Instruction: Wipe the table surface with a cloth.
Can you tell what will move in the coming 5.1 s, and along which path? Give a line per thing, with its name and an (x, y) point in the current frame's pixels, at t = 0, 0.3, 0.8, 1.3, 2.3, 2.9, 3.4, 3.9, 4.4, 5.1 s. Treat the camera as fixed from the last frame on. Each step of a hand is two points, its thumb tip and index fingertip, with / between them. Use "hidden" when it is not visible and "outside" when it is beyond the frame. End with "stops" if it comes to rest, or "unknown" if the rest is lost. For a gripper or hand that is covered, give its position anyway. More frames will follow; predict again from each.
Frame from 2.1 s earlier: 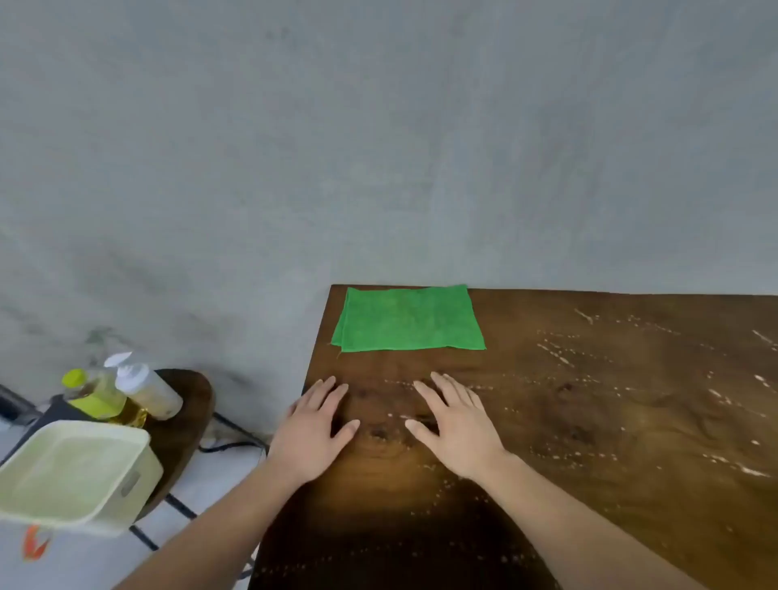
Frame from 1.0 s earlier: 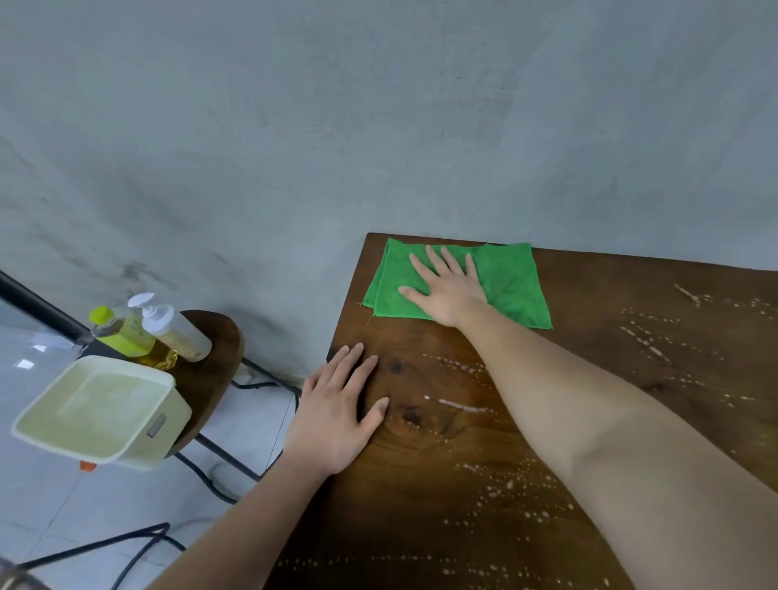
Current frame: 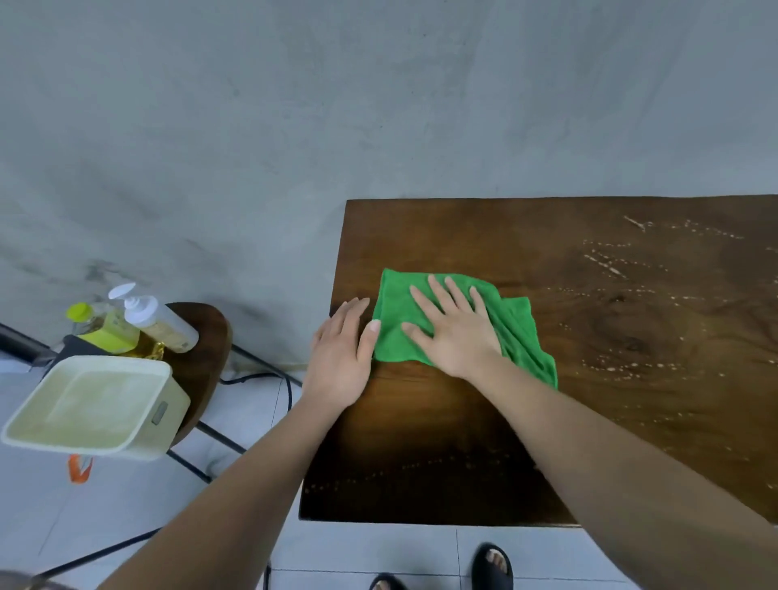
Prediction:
green cloth: (462, 324) (454, 335) (402, 453) (523, 391) (661, 427) (535, 452) (616, 412) (635, 344) (648, 238) (568, 242)
left hand: (371, 319)/(364, 302) (359, 314)/(359, 298) (378, 324)/(366, 296) (404, 330)/(388, 299) (406, 332)/(387, 299) (432, 335)/(416, 304) (511, 333)/(486, 305) (518, 329)/(493, 303) stops
right hand: (405, 320)/(416, 283) (381, 328)/(397, 291) (334, 500)/(327, 439) (477, 390)/(486, 345) (607, 399)/(629, 365) (449, 439)/(459, 386) (557, 418)/(539, 367) (589, 362)/(552, 323) (606, 227)/(609, 208) (538, 250)/(520, 224)

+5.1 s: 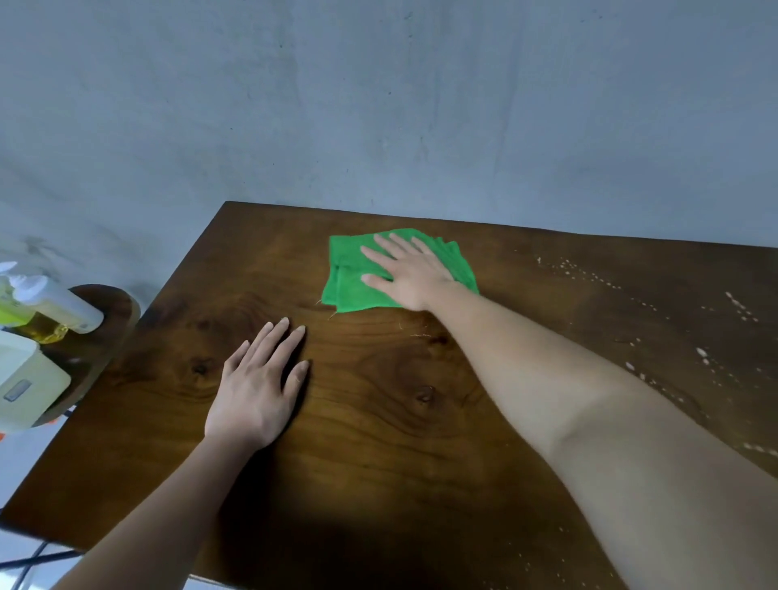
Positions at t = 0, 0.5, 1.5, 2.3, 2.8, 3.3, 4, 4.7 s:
green cloth: (396, 269) (551, 281) (575, 456) (492, 580) (559, 549) (562, 395) outside (713, 367)
left hand: (304, 356)/(299, 323) (303, 357)/(297, 324) (309, 366)/(298, 327) (308, 372)/(299, 332) (311, 373)/(304, 336) (329, 383)/(316, 345) (576, 398)/(549, 353) (570, 371)/(544, 332)
right hand: (361, 274)/(365, 243) (499, 261)/(524, 241) (521, 441)/(544, 391) (439, 585)/(447, 499) (461, 473)/(502, 424) (525, 386)/(539, 343) outside (640, 320)/(663, 294)

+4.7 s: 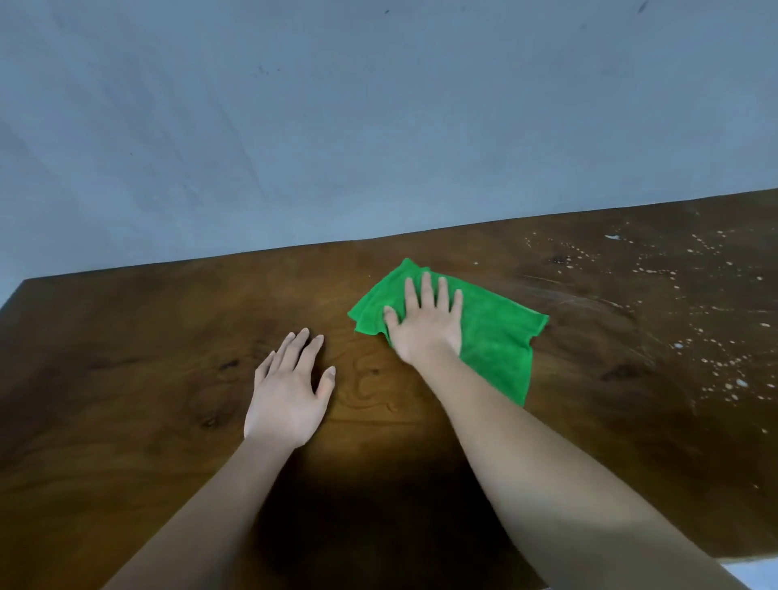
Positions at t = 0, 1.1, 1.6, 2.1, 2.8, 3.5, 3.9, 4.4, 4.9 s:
green cloth: (456, 325) (496, 272) (368, 298) (540, 306) (401, 514) (473, 515) (342, 569) (614, 487) (734, 407)
left hand: (331, 361)/(318, 332) (331, 360)/(315, 333) (332, 359)/(315, 335) (331, 360)/(314, 333) (329, 363)/(313, 338) (328, 365)/(312, 339) (327, 367)/(312, 339) (332, 367)/(318, 340) (437, 372)/(414, 341)
right hand: (390, 302)/(415, 275) (440, 251)/(467, 235) (332, 316)/(329, 287) (498, 292)/(522, 270) (375, 568)/(355, 498) (390, 491)/(423, 438) outside/(304, 521) (564, 479)/(576, 423) (673, 389)/(669, 345)

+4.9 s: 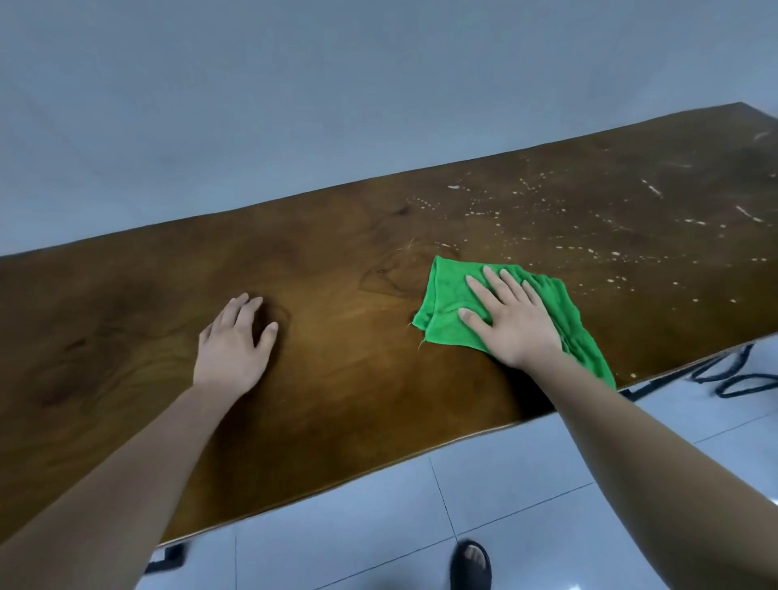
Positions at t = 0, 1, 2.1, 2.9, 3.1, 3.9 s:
green cloth: (511, 313) (410, 324) (432, 259) (504, 198) (495, 197) (390, 213)
left hand: (274, 321)/(258, 298) (304, 312)/(287, 293) (306, 309)/(286, 291) stops
right hand: (463, 305)/(471, 271) (352, 344)/(341, 310) (371, 251)/(387, 226) (475, 187)/(487, 173) (445, 187)/(464, 173) (363, 217)/(359, 197)

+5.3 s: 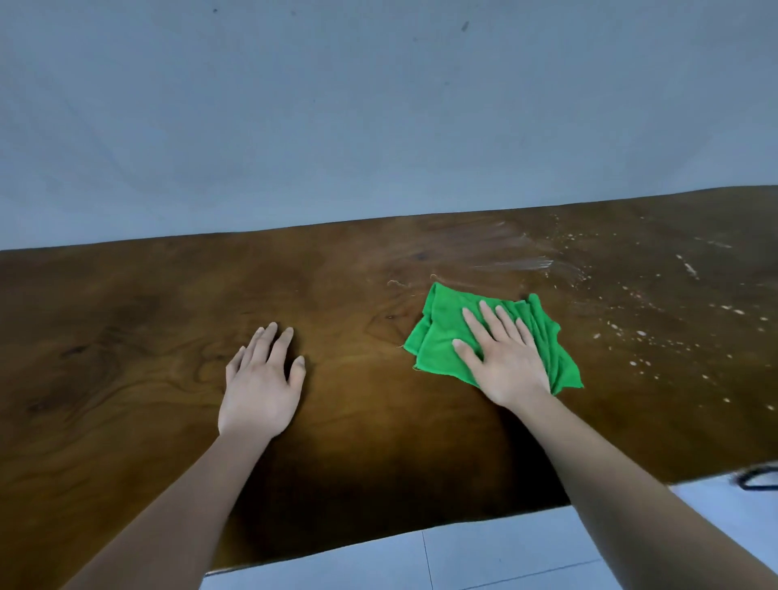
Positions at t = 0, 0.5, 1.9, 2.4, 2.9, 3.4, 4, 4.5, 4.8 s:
green cloth: (492, 338) (465, 419) (464, 296) (456, 350) (445, 405) (563, 304) (395, 300) (514, 236) (470, 260)
left hand: (299, 352)/(287, 326) (301, 357)/(291, 332) (385, 320)/(386, 317) (359, 346)/(360, 344) (328, 341)/(309, 318) stops
right hand: (457, 337)/(468, 305) (415, 412)/(419, 373) (545, 329)/(552, 329) (462, 358)/(453, 333) (382, 450)/(373, 391) (513, 296)/(526, 272) (347, 309)/(342, 279) (480, 226)/(495, 212) (409, 252)/(424, 231)

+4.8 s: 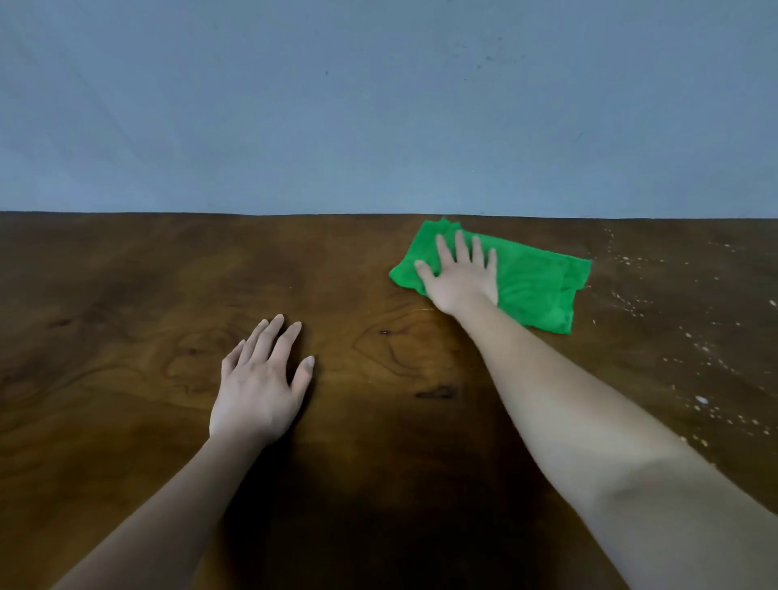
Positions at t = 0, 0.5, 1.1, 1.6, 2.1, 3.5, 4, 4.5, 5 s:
green cloth: (492, 275) (392, 404) (520, 512) outside outside outside (695, 353) (657, 302) (611, 279)
left hand: (311, 351)/(295, 318) (305, 355)/(298, 326) (395, 384)/(383, 347) (587, 407)/(552, 362) (600, 406)/(558, 364) (601, 402)/(564, 360) (597, 399)/(562, 361) (597, 398)/(560, 359) (588, 396)/(560, 358)
right hand: (420, 258)/(443, 235) (324, 422)/(344, 365) (470, 534)/(472, 455) (773, 530)/(733, 450) outside outside (637, 382)/(603, 333) (627, 316)/(595, 279) (559, 285)/(543, 256)

